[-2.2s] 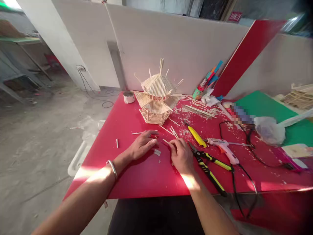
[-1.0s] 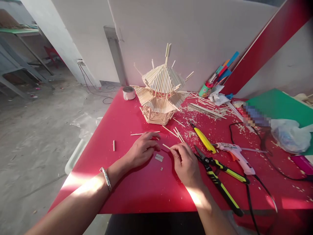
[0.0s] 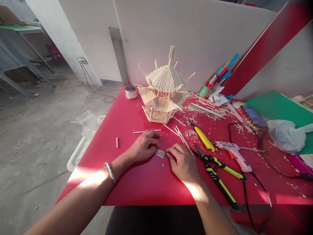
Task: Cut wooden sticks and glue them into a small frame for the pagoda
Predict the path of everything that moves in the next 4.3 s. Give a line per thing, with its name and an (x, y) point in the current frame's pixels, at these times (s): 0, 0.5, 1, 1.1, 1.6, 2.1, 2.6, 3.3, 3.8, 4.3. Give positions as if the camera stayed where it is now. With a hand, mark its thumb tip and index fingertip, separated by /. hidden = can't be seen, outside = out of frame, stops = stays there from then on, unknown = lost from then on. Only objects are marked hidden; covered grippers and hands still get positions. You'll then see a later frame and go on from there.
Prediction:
short wooden stick: (161, 151) (161, 151) (163, 146) (163, 146) (163, 146) (163, 146) (163, 146) (160, 144) stops
pink hot glue gun: (234, 151) (234, 151) (234, 151) (234, 151) (234, 151) (234, 151) (237, 149) (179, 139) (177, 138) (176, 139)
left hand: (151, 146)/(159, 151) (151, 146)/(158, 151) (150, 136)/(156, 136) (151, 135)/(155, 136) (150, 135)/(152, 138) (159, 143)/(162, 145) (160, 143)/(160, 146) (154, 142)/(156, 146) stops
right hand: (168, 153)/(165, 154) (168, 153)/(165, 154) (186, 144)/(180, 151) (178, 145)/(176, 149) (172, 145)/(173, 151) (226, 150)/(223, 144) (236, 157)/(234, 155) (184, 149)/(188, 147) stops

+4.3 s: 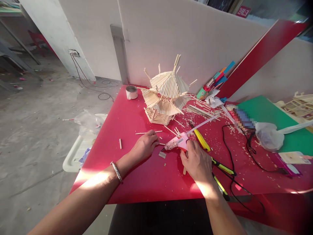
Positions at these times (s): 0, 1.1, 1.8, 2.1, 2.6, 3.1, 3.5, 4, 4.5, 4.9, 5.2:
short wooden stick: (162, 144) (163, 147) (164, 150) stops
pink hot glue gun: (180, 142) (183, 143) (185, 145) (187, 146) (233, 147) (235, 149) (223, 139) (226, 140) stops
right hand: (184, 149)/(186, 148) (187, 151)/(188, 150) (190, 153)/(191, 151) (190, 153)/(192, 151) (226, 151)/(231, 156) (232, 152)/(236, 157) (221, 142)/(225, 145) (174, 154)/(169, 152) (170, 154)/(167, 154) stops

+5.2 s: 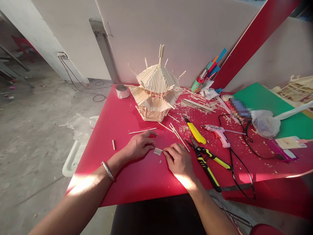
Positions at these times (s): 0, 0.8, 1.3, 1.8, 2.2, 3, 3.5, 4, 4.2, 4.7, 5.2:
left hand: (152, 145)/(154, 150) (152, 145)/(154, 150) (152, 145)/(154, 150) (150, 145)/(156, 148) (152, 145)/(156, 149) (151, 146)/(155, 149) (151, 146)/(156, 149) (151, 146)/(155, 150) (151, 146)/(155, 149) (150, 136)/(152, 138) (146, 132)/(148, 134)
right hand: (166, 151)/(163, 152) (165, 151)/(163, 152) (165, 152)/(163, 152) (167, 153)/(163, 151) (167, 153)/(163, 151) (166, 152)/(163, 151) (166, 152)/(163, 151) (166, 152)/(163, 151) (166, 152)/(163, 151) (195, 139)/(191, 141) (176, 152)/(173, 153)

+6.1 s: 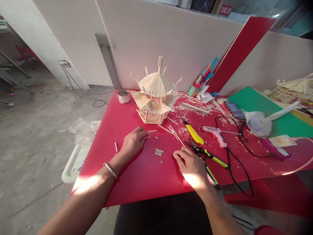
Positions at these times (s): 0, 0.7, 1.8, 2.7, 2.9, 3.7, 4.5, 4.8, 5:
short wooden stick: (116, 147) (116, 147) (116, 147) (121, 149) (120, 152) (159, 158) (158, 157) stops
left hand: (147, 136)/(149, 137) (147, 137)/(148, 140) (143, 134)/(143, 137) (115, 149)/(117, 149) (115, 152)/(119, 154) (154, 156)/(156, 159) (152, 154)/(154, 158) stops
right hand: (176, 155)/(173, 156) (167, 145)/(164, 145) (180, 147)/(177, 148) (148, 163)/(148, 163) (151, 156)/(152, 158) (162, 163)/(161, 166) (164, 159)/(162, 161) stops

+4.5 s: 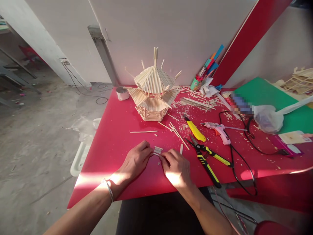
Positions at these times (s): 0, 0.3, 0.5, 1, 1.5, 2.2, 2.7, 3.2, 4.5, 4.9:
short wooden stick: (157, 154) (157, 154) (157, 153) (157, 154) (157, 154) hidden hidden (145, 148) (154, 153) (169, 152)
yellow and black snips: (202, 151) (202, 151) (202, 151) (202, 151) (202, 151) (202, 151) (202, 151) (207, 148) (187, 145) (189, 162)
left hand: (151, 151)/(153, 155) (151, 151)/(154, 154) (151, 151)/(154, 154) (151, 151)/(154, 154) (152, 151)/(153, 155) (140, 135)/(142, 135) (140, 132)/(141, 136) (139, 156)/(142, 155) (149, 157)/(151, 159) (167, 155)/(170, 150)
right hand: (163, 157)/(161, 158) (163, 157)/(161, 158) (163, 156)/(161, 158) (164, 156)/(161, 157) (164, 155)/(162, 158) (179, 141)/(179, 141) (202, 165)/(212, 151) (223, 160)/(199, 164) (194, 163)/(176, 157) (199, 187)/(183, 163)

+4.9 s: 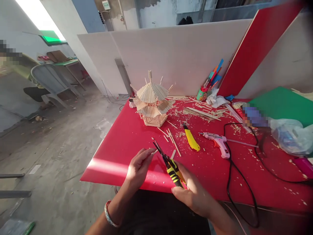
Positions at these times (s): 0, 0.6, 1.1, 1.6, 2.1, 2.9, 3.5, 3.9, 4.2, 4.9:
short wooden stick: (155, 152) (170, 161) (167, 160) (165, 161) (145, 153) (146, 152) stops
yellow and black snips: (169, 164) (177, 175) (176, 175) (174, 176) (178, 156) (174, 157) stops
left hand: (151, 154)/(157, 151) (165, 162)/(171, 161) (163, 162)/(168, 160) (161, 163)/(167, 162) (139, 156)/(142, 156) (141, 155)/(142, 158) (145, 153)/(144, 154) stops
right hand: (174, 188)/(166, 165) (177, 198)/(173, 177) (178, 210)/(173, 191) (175, 203)/(174, 197) (182, 172)/(186, 155) (180, 172)/(183, 154) stops

